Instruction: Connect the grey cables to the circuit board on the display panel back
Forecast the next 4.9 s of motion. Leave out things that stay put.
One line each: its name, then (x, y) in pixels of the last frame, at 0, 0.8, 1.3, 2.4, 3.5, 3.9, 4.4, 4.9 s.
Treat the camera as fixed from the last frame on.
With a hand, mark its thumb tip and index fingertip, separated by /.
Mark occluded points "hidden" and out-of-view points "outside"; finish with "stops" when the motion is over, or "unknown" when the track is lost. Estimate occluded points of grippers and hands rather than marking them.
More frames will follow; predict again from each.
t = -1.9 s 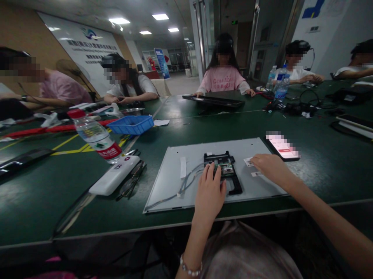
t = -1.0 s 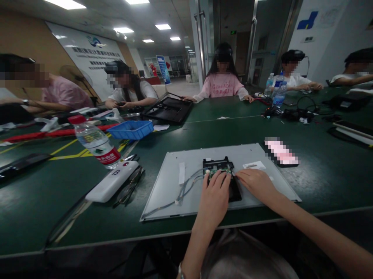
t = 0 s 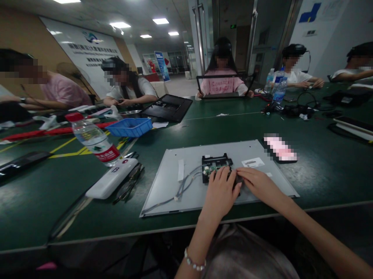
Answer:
long white tape strip: (181, 170) (181, 170) (181, 170) (181, 180) (187, 186) (186, 186) (187, 185) (185, 178)
left hand: (240, 184)/(238, 173) (228, 184)/(226, 167) (180, 180)/(183, 176) (181, 186)/(181, 173) (186, 191)/(187, 179) (188, 189)/(186, 179) (187, 185)/(180, 172) (190, 196)/(194, 190)
right hand: (245, 179)/(234, 174) (244, 178)/(234, 170) (243, 179)/(234, 171) (192, 197)/(187, 195) (195, 198)/(192, 199) (190, 225)/(189, 197) (214, 207)/(206, 190) (253, 176)/(247, 168)

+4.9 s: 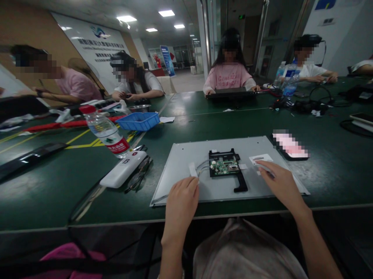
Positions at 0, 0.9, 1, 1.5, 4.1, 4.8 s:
long white tape strip: (193, 170) (185, 164) stops
short white tape piece: (243, 166) (243, 166) (242, 165) hidden (254, 159) (254, 159)
short white tape piece: (214, 151) (214, 151) (214, 151) (214, 151) (243, 147) hidden
left hand: (198, 187)/(201, 182) (185, 172)/(187, 170) (188, 172)/(190, 167) (231, 181)/(232, 168) (222, 177)/(224, 166) (213, 177)/(222, 166)
right hand: (261, 170)/(255, 163) (249, 165)/(245, 166) (248, 166)/(243, 165) (251, 164)/(246, 165) (244, 147)/(242, 148) (216, 151)/(215, 152)

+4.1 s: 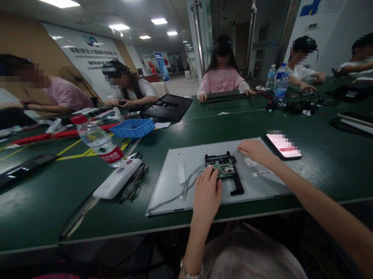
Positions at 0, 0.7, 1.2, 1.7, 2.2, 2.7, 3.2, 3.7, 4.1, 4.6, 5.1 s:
short white tape piece: (249, 162) (249, 162) (249, 162) (249, 162) (250, 162) (241, 167) (238, 169) stops
short white tape piece: (238, 150) hidden hidden (210, 155) stops
left hand: (218, 181)/(220, 170) (210, 182)/(218, 170) (215, 181)/(219, 171) (219, 183)/(223, 171) (222, 186)/(226, 172) (224, 183)/(227, 171) (242, 180)/(241, 171) (241, 181)/(241, 173) (241, 181)/(240, 172) (203, 172)/(204, 163) (181, 178)/(183, 176)
right hand: (239, 150)/(238, 151) (212, 155)/(211, 156) (213, 156)/(210, 158) (250, 154)/(244, 151) (254, 161)/(251, 160) (244, 166)/(243, 168) (241, 169)/(238, 171) (242, 172)/(237, 172) (242, 172)/(238, 173) (246, 167)/(240, 168) (246, 166)/(241, 166)

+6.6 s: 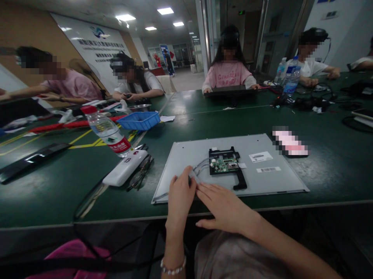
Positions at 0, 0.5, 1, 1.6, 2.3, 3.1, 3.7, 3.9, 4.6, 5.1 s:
long white tape strip: (193, 176) (195, 177) (193, 166) (185, 161) stops
short white tape piece: (242, 165) (242, 165) (248, 161) (254, 157) stops
short white tape piece: (214, 149) (214, 149) (214, 149) (214, 149) (229, 146) (243, 144) (240, 142) (238, 143) (232, 146) (228, 148)
left hand: (193, 178)/(194, 169) (194, 178)/(194, 171) (191, 179)/(194, 178) (186, 169)/(188, 168) (227, 176)/(227, 163) stops
right hand: (197, 228)/(194, 193) (239, 183)/(229, 173) (245, 167)/(239, 166) (262, 159)/(256, 156) (214, 151)/(214, 150) (246, 143)/(242, 144) (241, 143)/(239, 144) (231, 147)/(230, 149) (232, 146)/(228, 147) (260, 154)/(257, 152)

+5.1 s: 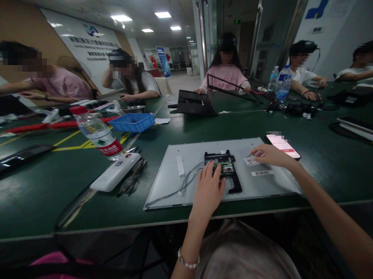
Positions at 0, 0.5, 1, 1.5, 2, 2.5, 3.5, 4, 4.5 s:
long white tape strip: (180, 165) (180, 165) (180, 165) (180, 165) (180, 165) (181, 169) (190, 178) (191, 179) (188, 172)
short white tape piece: (249, 160) (243, 165) (238, 166) stops
left hand: (222, 180)/(222, 166) (221, 176)/(223, 166) (244, 180)/(240, 168) (245, 181)/(241, 171) (178, 161)/(180, 153) (180, 159)/(182, 159) (187, 180)/(190, 172) (194, 181)/(192, 174) (193, 185)/(196, 182)
right hand: (255, 158)/(251, 156) (247, 163)/(245, 163) (240, 167)/(238, 167) (242, 169)/(237, 170) (249, 165)/(240, 164) (252, 163)/(241, 160) (195, 212)/(189, 191) (216, 209)/(206, 193) (240, 171)/(235, 170)

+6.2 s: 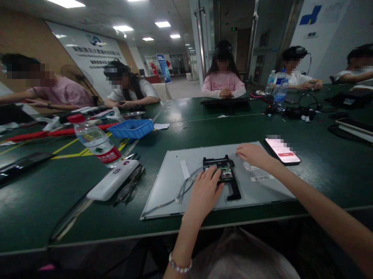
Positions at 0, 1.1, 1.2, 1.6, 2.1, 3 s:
left hand: (221, 185)/(223, 172) (213, 186)/(211, 157) (213, 185)/(212, 157) (213, 186)/(210, 157) (213, 185)/(208, 155) (236, 193)/(234, 169)
right hand: (239, 154)/(236, 155) (215, 154)/(213, 155) (213, 157)/(211, 158) (214, 160)/(211, 161) (238, 155)/(233, 154) (250, 163)/(247, 163)

